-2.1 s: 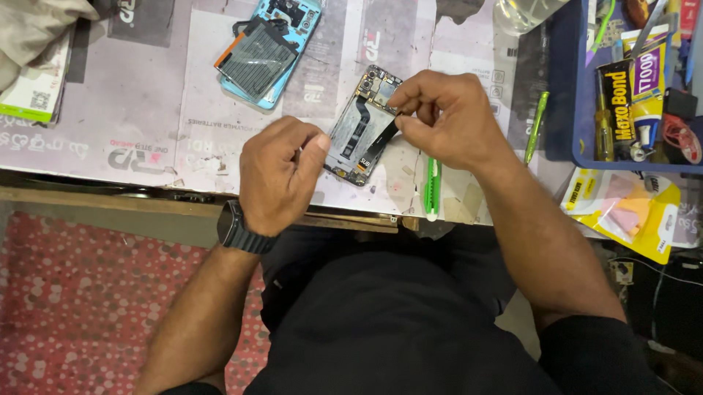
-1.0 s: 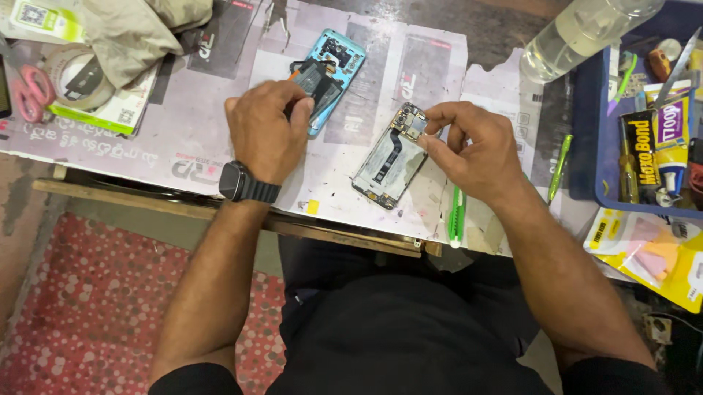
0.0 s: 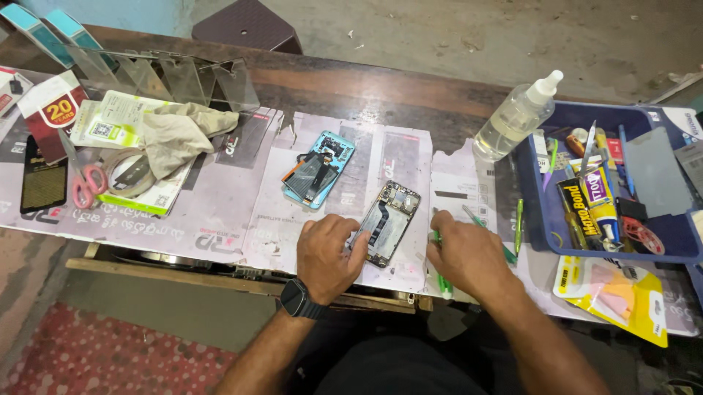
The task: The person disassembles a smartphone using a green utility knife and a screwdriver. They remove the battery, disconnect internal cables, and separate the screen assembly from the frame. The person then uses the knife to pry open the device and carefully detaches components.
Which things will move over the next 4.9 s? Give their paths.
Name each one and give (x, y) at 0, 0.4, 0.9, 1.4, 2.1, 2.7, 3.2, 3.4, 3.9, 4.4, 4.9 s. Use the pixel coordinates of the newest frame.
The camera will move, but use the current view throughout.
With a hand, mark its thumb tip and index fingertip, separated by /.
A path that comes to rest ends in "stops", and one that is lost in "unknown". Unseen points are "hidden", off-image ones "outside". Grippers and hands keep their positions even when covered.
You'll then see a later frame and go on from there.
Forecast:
opened smartphone frame with exposed circuit board: (389, 224) (389, 224) (389, 224) (389, 224) (389, 224) (389, 224) (389, 224) (389, 224) (388, 237) stops
green utility knife: (439, 253) (450, 252) (458, 241) (461, 239) (465, 227) (478, 246) (465, 250) (457, 248) (449, 252) stops
left hand: (366, 233)/(357, 231) (366, 236)/(358, 233) (366, 235)/(359, 232) (368, 233)/(361, 232) (367, 239)/(362, 239) (371, 240)/(368, 241) (356, 243)/(358, 236) (348, 243)/(351, 231) (361, 274)/(360, 238) (359, 272)/(361, 249) (363, 275)/(363, 252)
right hand: (431, 242)/(439, 228) (438, 241)/(445, 221) (443, 232)/(447, 212) (440, 230)/(447, 210) (450, 218)/(456, 201) (450, 232)/(454, 213) (453, 246)/(455, 227) (453, 246)/(455, 229) (425, 231)/(423, 216) (412, 235)/(405, 220) (406, 227)/(398, 221)

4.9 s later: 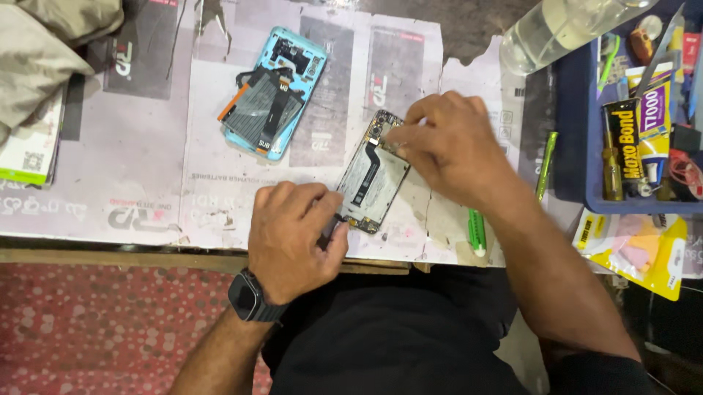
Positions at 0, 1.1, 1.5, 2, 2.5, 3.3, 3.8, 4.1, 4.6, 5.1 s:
opened smartphone frame with exposed circuit board: (375, 172) (380, 167) (379, 168) (383, 169) (384, 167) (385, 161) stops
green utility knife: (476, 226) (476, 226) (476, 226) (471, 187) (456, 197) (460, 200) (456, 202) stops
left hand: (342, 228)/(339, 199) (337, 224)/(339, 190) (340, 225)/(341, 200) (349, 223)/(350, 204) (356, 224)/(357, 202) (365, 223)/(369, 204) stops
right hand: (399, 149)/(389, 142) outside (470, 366)/(437, 312) (467, 203)/(486, 197) (458, 215)/(468, 177) (453, 214)/(457, 189) (447, 217)/(448, 191) (442, 217)/(442, 189) stops

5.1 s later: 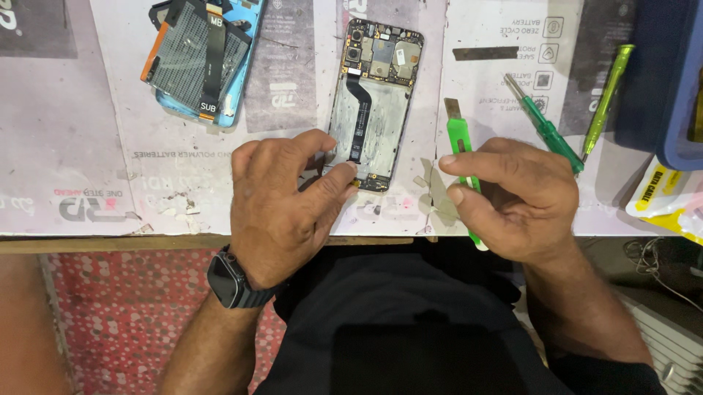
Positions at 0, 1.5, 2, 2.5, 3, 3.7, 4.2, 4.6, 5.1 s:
opened smartphone frame with exposed circuit board: (373, 105) (378, 106) (370, 114) (372, 110) (372, 110) (371, 127) (381, 118) (389, 110) (410, 89)
green utility knife: (466, 173) (460, 200) (458, 154) (410, 156) (411, 147) (462, 95) (424, 5) outside outside
left hand: (354, 193)/(351, 170) (331, 186)/(329, 167) (335, 188)/(329, 174) (327, 184)/(326, 176) (329, 186)/(330, 179) (338, 206)/(332, 175) (345, 197)/(340, 179) (344, 192)/(343, 165) (355, 138)/(320, 33)
right hand: (458, 187)/(451, 160) (453, 203)/(442, 177) (457, 167)/(458, 122) (385, 187)/(401, 135) (384, 178)/(402, 126) (435, 127)/(439, 88) (409, 52)/(433, 26) (416, 57)/(450, 9) (452, 43)/outside

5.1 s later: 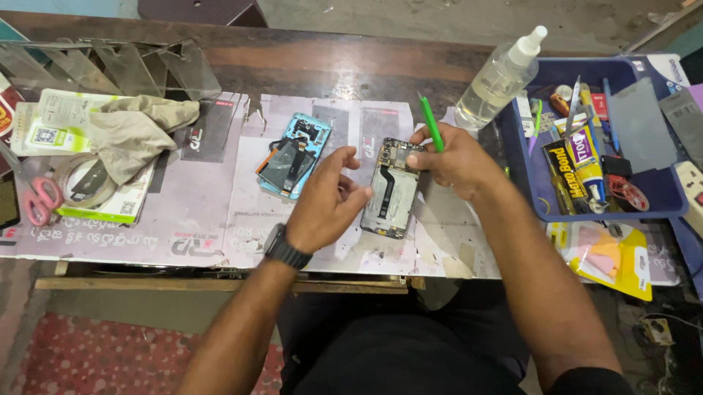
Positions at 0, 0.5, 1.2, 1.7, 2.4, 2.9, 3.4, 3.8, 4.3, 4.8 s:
green utility knife: (433, 126) (445, 118) (446, 139) (465, 134) (470, 136) (465, 145) (467, 141) (462, 142) (456, 145) (455, 149)
left hand: (368, 195)/(354, 152) (391, 192)/(413, 177) (391, 194)/(419, 180) (394, 193)/(420, 175) (390, 162)/(423, 170) (394, 177)/(415, 178) (394, 190)/(416, 176) (393, 195)/(412, 176) (391, 194)/(410, 173) (387, 193)/(410, 170)
right hand: (411, 163)/(414, 143) (418, 149)/(425, 138) (437, 159)/(435, 154) (444, 164)/(445, 151) (444, 164)/(447, 151) (437, 172)/(443, 159) (439, 168)/(443, 158) (438, 179)/(437, 154) (433, 184)/(432, 149) (431, 190)/(432, 153)

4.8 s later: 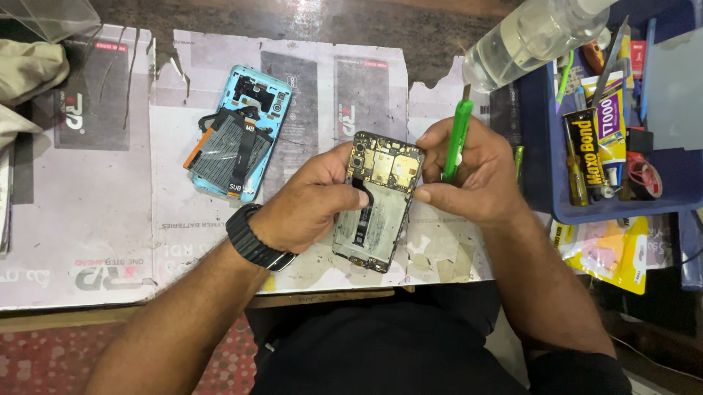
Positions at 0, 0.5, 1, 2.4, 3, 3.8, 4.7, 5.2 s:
opened smartphone frame with exposed circuit board: (378, 202) (376, 204) (376, 199) (374, 196) (374, 195) (372, 192) (374, 194) (366, 189)
green utility knife: (457, 138) (461, 146) (465, 143) (462, 142) (462, 142) (459, 147) (469, 152) (481, 149)
left hand: (363, 202)/(393, 166) (363, 199)/(389, 166) (362, 198)/(390, 162) (364, 196)/(383, 160) stops
right hand: (421, 195)/(424, 143) (418, 200)/(424, 147) (418, 194)/(426, 143) (418, 179)/(425, 135) (421, 178)/(427, 139) (419, 177)/(425, 140) (424, 176)/(428, 142) (479, 129)/(445, 126)

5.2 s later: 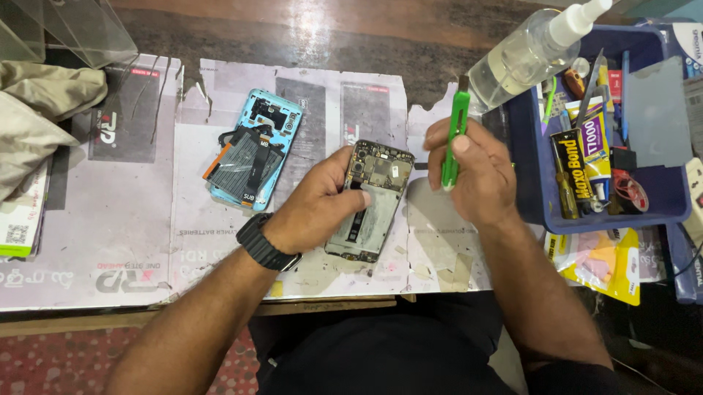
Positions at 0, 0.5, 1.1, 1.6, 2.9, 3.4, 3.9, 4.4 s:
opened smartphone frame with exposed circuit board: (369, 201) (354, 207) (356, 208) (357, 202) (362, 225) (362, 218) (361, 220) (361, 225)
green utility knife: (455, 136) (454, 204) (486, 234) stops
metallic lime-green screwdriver: (510, 180) (510, 180) (510, 180) (483, 164) (448, 186) (463, 167) (480, 155) (432, 145)
left hand: (366, 200)/(382, 172) (357, 195)/(366, 174) (353, 196)/(349, 162) (352, 186)/(347, 147) (345, 201)/(340, 181) (352, 192)/(339, 178) (351, 197)/(339, 181) (348, 199)/(342, 186)
right hand: (466, 143)/(436, 144) (438, 206)/(450, 168) (491, 217)/(510, 198) (495, 175)/(500, 167) (433, 205)/(446, 179) (456, 177)/(471, 175) (462, 165)/(478, 165) (421, 148)/(441, 112)

